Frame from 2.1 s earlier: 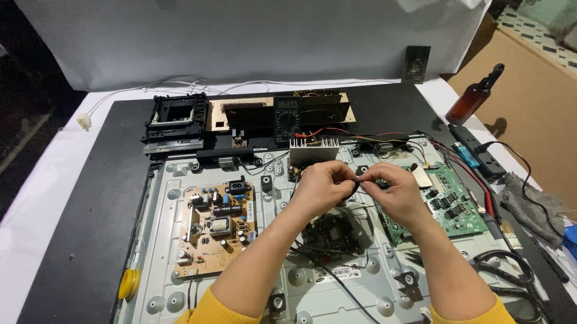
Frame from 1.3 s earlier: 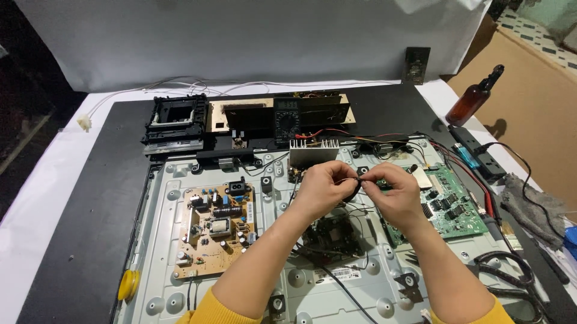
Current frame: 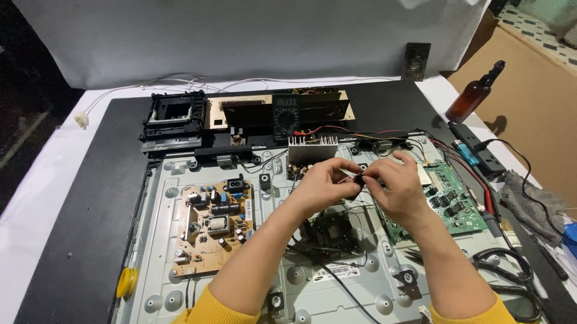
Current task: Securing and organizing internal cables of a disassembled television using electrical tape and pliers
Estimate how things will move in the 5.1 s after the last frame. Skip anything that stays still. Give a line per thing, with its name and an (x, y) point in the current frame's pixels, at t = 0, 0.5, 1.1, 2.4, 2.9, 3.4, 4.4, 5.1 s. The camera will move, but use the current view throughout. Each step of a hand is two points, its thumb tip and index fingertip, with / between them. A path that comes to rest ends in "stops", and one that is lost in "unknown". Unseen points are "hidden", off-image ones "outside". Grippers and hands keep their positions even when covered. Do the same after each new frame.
black electrical tape roll: (356, 186) (357, 199) (349, 193) (354, 174) (352, 162) (350, 172) (353, 189) (349, 195)
thin black wire: (361, 176) (356, 181) (354, 179) (352, 185) (354, 184) (359, 179) (357, 179) (353, 180)
left hand: (354, 190)/(359, 174) (349, 184)/(352, 184) (349, 180)/(352, 178) (345, 172)/(355, 160) (348, 174)/(357, 166) (349, 174)/(355, 171) (352, 175)/(351, 180) (347, 185)/(350, 184)
right hand: (362, 174)/(365, 175) (355, 182)/(358, 182) (357, 181)/(355, 177) (360, 179)/(362, 174) (361, 182)/(361, 184) (361, 178)/(362, 178) (357, 183)/(359, 183) (355, 181)/(356, 187)

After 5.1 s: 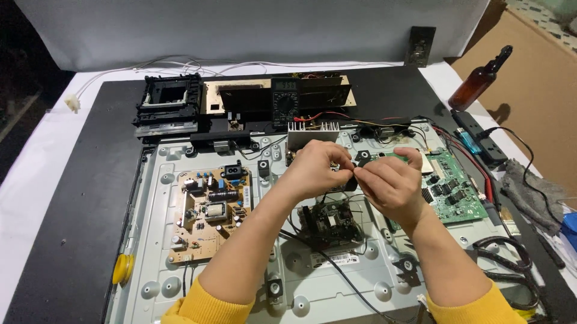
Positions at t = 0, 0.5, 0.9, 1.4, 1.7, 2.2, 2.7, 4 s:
black electrical tape roll: (349, 183) (347, 181) (349, 176) (350, 170) (344, 178) (347, 178) stops
left hand: (347, 173)/(350, 171) (344, 168)/(342, 170) (347, 157)/(349, 171) (345, 163)/(351, 156) (346, 166)/(347, 160) (345, 170)/(351, 164) (344, 169)/(349, 157) (339, 163)/(351, 142)
right hand: (355, 168)/(356, 174) (353, 169)/(353, 168) (359, 171)/(359, 170) (360, 173)/(362, 171) (356, 175)/(360, 171) (356, 169)/(358, 173) (360, 171)/(360, 170) (363, 168)/(366, 169)

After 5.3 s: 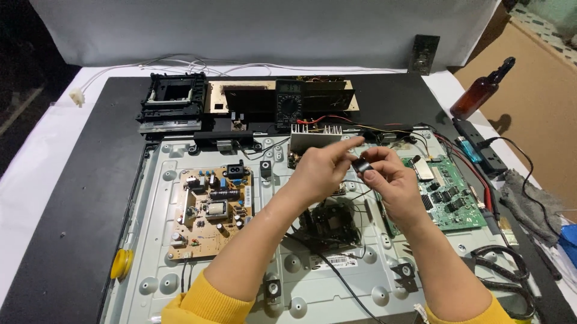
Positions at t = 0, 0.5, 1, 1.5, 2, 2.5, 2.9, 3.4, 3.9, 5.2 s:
black electrical tape roll: (361, 167) (350, 183) (350, 184) (358, 190) (358, 190) (359, 191) (360, 184) (362, 182) (363, 181) (369, 153)
thin black wire: (355, 179) (345, 165) (349, 166) (365, 174) (373, 182) (364, 177) (366, 176) stops
left hand: (344, 164)/(360, 139) (337, 170)/(344, 145) (339, 170)/(348, 146) (356, 173)/(368, 166) (374, 183)/(377, 186) (358, 179)/(366, 167) (356, 175)/(360, 160) (360, 180)/(366, 165) (359, 181)/(358, 147) (357, 173)/(381, 148)
right hand: (364, 172)/(361, 176) (348, 203)/(348, 193) (352, 204)/(351, 198) (367, 171)/(363, 172) (367, 185)/(368, 185) (369, 180)/(366, 179) (371, 182)/(371, 176) (369, 184)/(372, 179) (371, 180)/(375, 175) (373, 179)/(373, 174)

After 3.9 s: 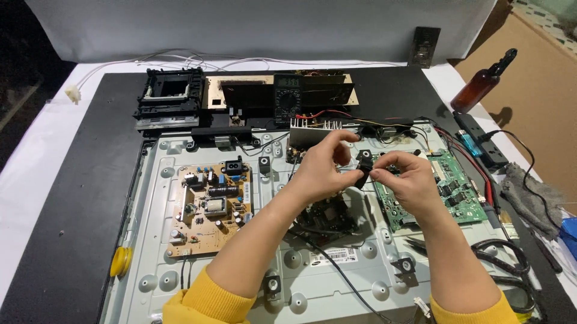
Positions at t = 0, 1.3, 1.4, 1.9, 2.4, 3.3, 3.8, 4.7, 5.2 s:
black electrical tape roll: (362, 176) (367, 147) (369, 146) (368, 143) (368, 139) (362, 140) (358, 144) stops
left hand: (357, 175)/(355, 141) (355, 168)/(379, 142) (354, 170)/(382, 144) (352, 174)/(379, 139) (352, 174)/(384, 143) (350, 166)/(376, 138) (347, 164)/(372, 140) (345, 168)/(374, 140) (349, 169)/(370, 139)
right hand: (369, 175)/(373, 170) (372, 173)/(371, 168) (371, 172)/(368, 165) (369, 173)/(371, 172) (369, 173)/(370, 170) (367, 179)/(375, 178) (369, 181)/(377, 179) (357, 182)/(370, 178) (356, 179)/(366, 177)

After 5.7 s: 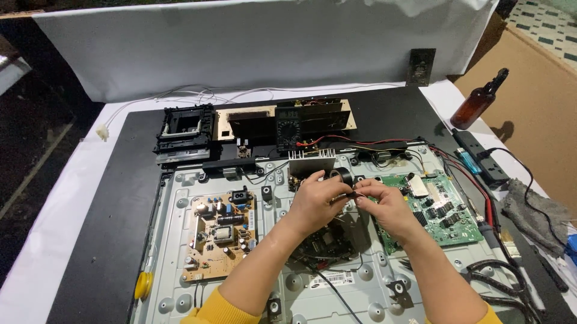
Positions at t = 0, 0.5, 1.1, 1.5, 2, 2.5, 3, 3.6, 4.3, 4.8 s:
black electrical tape roll: (341, 178) (342, 180) (351, 212) (348, 211) (346, 211) (343, 215) stops
large black scissors: (474, 282) (474, 282) (474, 282) (474, 282) (474, 282) (474, 282) (474, 282) (472, 284) (455, 264) (425, 233)
thin black wire: (352, 195) (353, 193) (353, 195) (351, 195) (349, 197) (344, 201) (346, 201) (345, 197) (351, 206) (345, 207)
left hand: (345, 198)/(350, 191) (345, 193)/(349, 187) (347, 202)/(348, 197) (347, 196)/(347, 196) (345, 198)/(346, 198) (339, 204)/(341, 205) (340, 201)/(338, 202) (337, 203)/(337, 204) (334, 217)/(357, 192) (333, 218)/(355, 183)
right hand: (356, 203)/(350, 197) (355, 196)/(356, 192) (355, 195)/(357, 194) (353, 194)/(353, 195) (352, 198)/(352, 197) (342, 203)/(348, 203) (426, 193)/(427, 168) (507, 310)/(481, 273) (455, 296)/(445, 246) (429, 271)/(427, 215)

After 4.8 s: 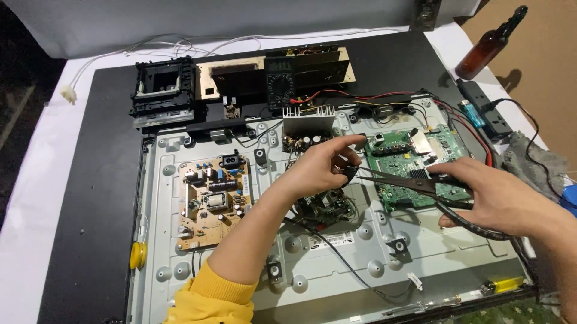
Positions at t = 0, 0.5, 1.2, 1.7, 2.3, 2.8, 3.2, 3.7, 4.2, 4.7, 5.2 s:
black electrical tape roll: (348, 174) (344, 172) (343, 187) (344, 171) (351, 183) (355, 184) (355, 180) (355, 187) (354, 183) (348, 189) (351, 194)
large black scissors: (435, 191) (448, 172) (432, 174) (441, 173) (431, 190) (432, 189) (425, 190) (423, 196) stops
thin black wire: (352, 167) (350, 166) (344, 157) (346, 156) (351, 168) (353, 168) (355, 163) (352, 174) (345, 174) (337, 181) (349, 182)
left hand: (339, 178)/(363, 140) (334, 171)/(359, 142) (327, 201)/(324, 187) (334, 173)/(330, 175) (340, 174)/(342, 172) (341, 172)/(341, 172) (345, 172)/(347, 164) (361, 207)/(343, 171) (354, 193)/(341, 170) (349, 202)/(328, 179) (355, 207)/(347, 179)
right hand: (436, 228)/(436, 172) (451, 207)/(451, 155) (436, 203)/(432, 155) (445, 209)/(439, 154) (441, 225)/(428, 174) (441, 221)/(436, 172) (438, 225)/(423, 174) (432, 231)/(415, 182) (431, 230)/(415, 181) (435, 229)/(417, 176) (431, 232)/(412, 180)

